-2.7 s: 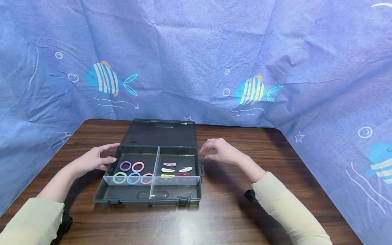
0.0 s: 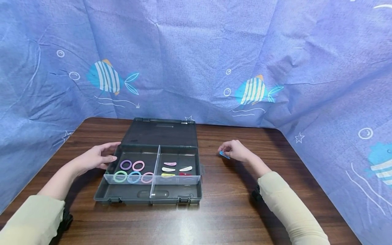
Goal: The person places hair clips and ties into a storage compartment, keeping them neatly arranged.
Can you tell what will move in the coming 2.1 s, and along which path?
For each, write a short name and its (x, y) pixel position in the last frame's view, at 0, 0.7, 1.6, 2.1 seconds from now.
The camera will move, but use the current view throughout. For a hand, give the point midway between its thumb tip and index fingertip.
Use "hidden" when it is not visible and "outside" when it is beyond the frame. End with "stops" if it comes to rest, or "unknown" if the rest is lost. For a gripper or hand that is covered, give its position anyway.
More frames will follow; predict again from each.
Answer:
blue hair clip: (224, 155) (214, 149) (189, 153) (183, 160)
right hand: (221, 154) (212, 149) (188, 153) (180, 160)

